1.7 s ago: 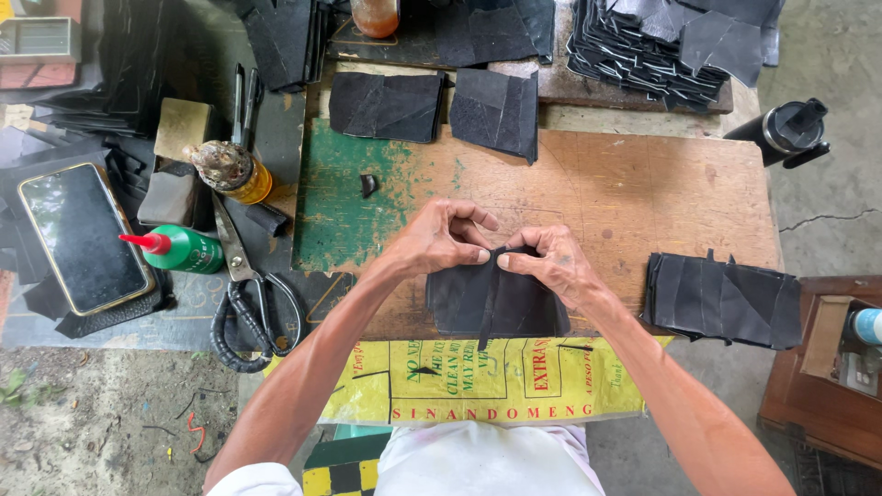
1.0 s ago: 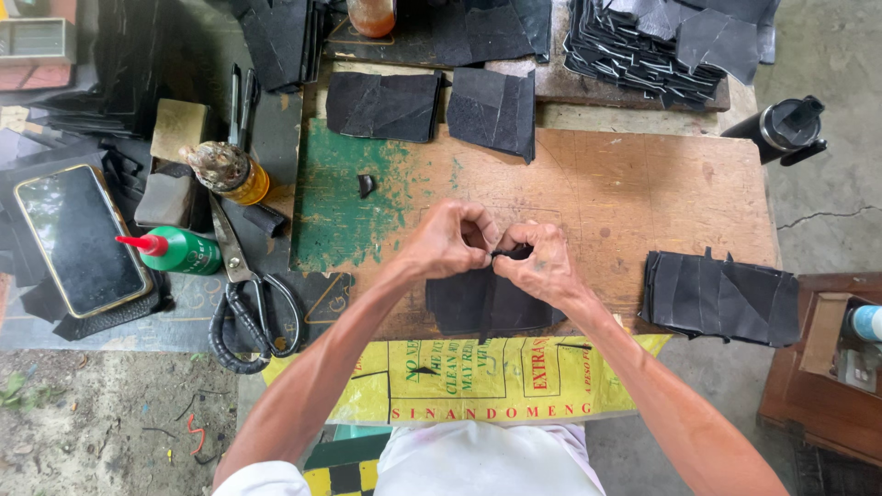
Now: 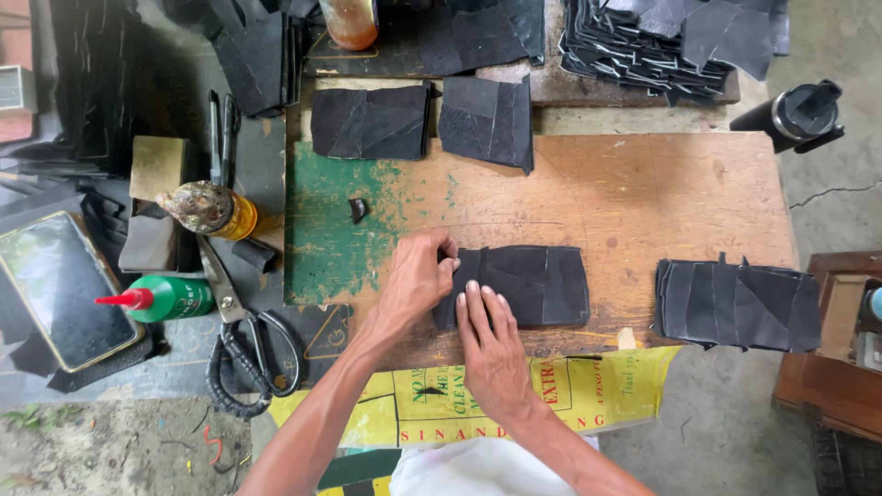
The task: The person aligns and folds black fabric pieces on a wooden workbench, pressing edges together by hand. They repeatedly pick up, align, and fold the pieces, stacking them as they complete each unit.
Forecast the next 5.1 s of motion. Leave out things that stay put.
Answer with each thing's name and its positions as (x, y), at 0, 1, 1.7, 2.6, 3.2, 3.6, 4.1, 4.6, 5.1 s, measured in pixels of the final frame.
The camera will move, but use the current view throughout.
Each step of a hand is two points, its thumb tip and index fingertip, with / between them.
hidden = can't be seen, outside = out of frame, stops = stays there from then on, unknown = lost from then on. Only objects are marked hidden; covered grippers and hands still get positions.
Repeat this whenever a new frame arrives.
black patchwork leather panel: (511, 287) (477, 282) (477, 282) (480, 281) (479, 285) (480, 278) (482, 278) (478, 273) (485, 283)
left hand: (451, 261)/(450, 255) (452, 277)/(450, 272) (527, 257)/(514, 268) (527, 244)/(519, 249) (544, 264)/(532, 276) (543, 263)/(530, 279) (546, 261)/(536, 276) (542, 266)/(532, 282) (460, 308)/(451, 318)
right hand: (483, 339)/(469, 293) (536, 303)/(541, 274) (542, 286)/(541, 272) (544, 284)/(545, 269) (558, 282)/(556, 274) (562, 281)/(562, 274) (560, 282)/(561, 275) (558, 285)/(557, 277) (491, 437)/(493, 423)

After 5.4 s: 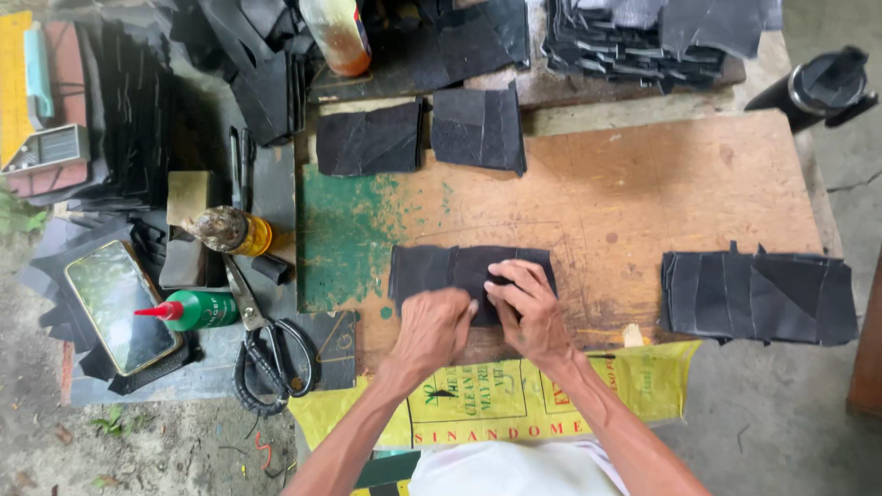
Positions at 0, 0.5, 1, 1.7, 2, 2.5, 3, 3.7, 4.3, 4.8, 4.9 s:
black patchwork leather panel: (473, 284) (472, 284) (467, 293) (468, 289) (470, 291) (476, 292) (476, 290) (477, 291) (475, 294) (486, 299) (484, 306)
left hand: (475, 302)/(457, 314) (476, 305)/(461, 311) (383, 316)/(378, 320) (409, 315)/(398, 324) (429, 269)/(424, 280) (433, 303)/(422, 314) (429, 297)/(416, 310) (450, 273)/(438, 286) (451, 253)/(444, 262) (437, 286)/(427, 292) (451, 317)/(442, 322)
right hand: (494, 293)/(491, 283) (493, 300)/(495, 297) (442, 411)/(415, 374) (460, 291)/(454, 272) (461, 293)/(456, 277) (456, 301)/(452, 273) (456, 300)/(452, 273) (467, 288)/(465, 280) (480, 283)/(476, 279) (555, 312)/(557, 278) (530, 281)/(526, 251)

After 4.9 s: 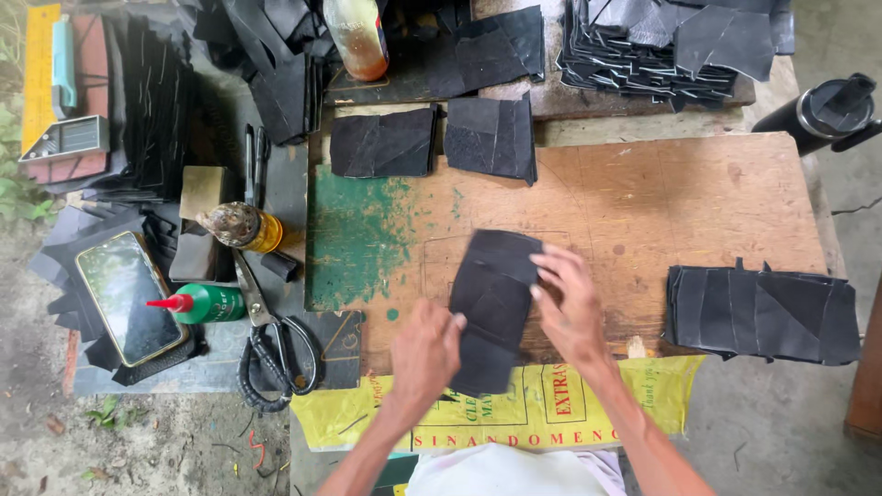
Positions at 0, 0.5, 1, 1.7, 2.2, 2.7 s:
black patchwork leather panel: (492, 311) (495, 306) (496, 302) (498, 314) (502, 294) (498, 306)
left hand: (459, 321)/(449, 326) (487, 292)/(475, 303) (481, 293)/(468, 304) (456, 284)/(457, 281) (401, 288)/(403, 300) (387, 285)/(399, 293)
right hand: (538, 288)/(536, 259) (509, 290)/(507, 283) (509, 296)/(506, 284) (570, 362)/(568, 334) (584, 309)/(594, 278) (594, 320)/(600, 296)

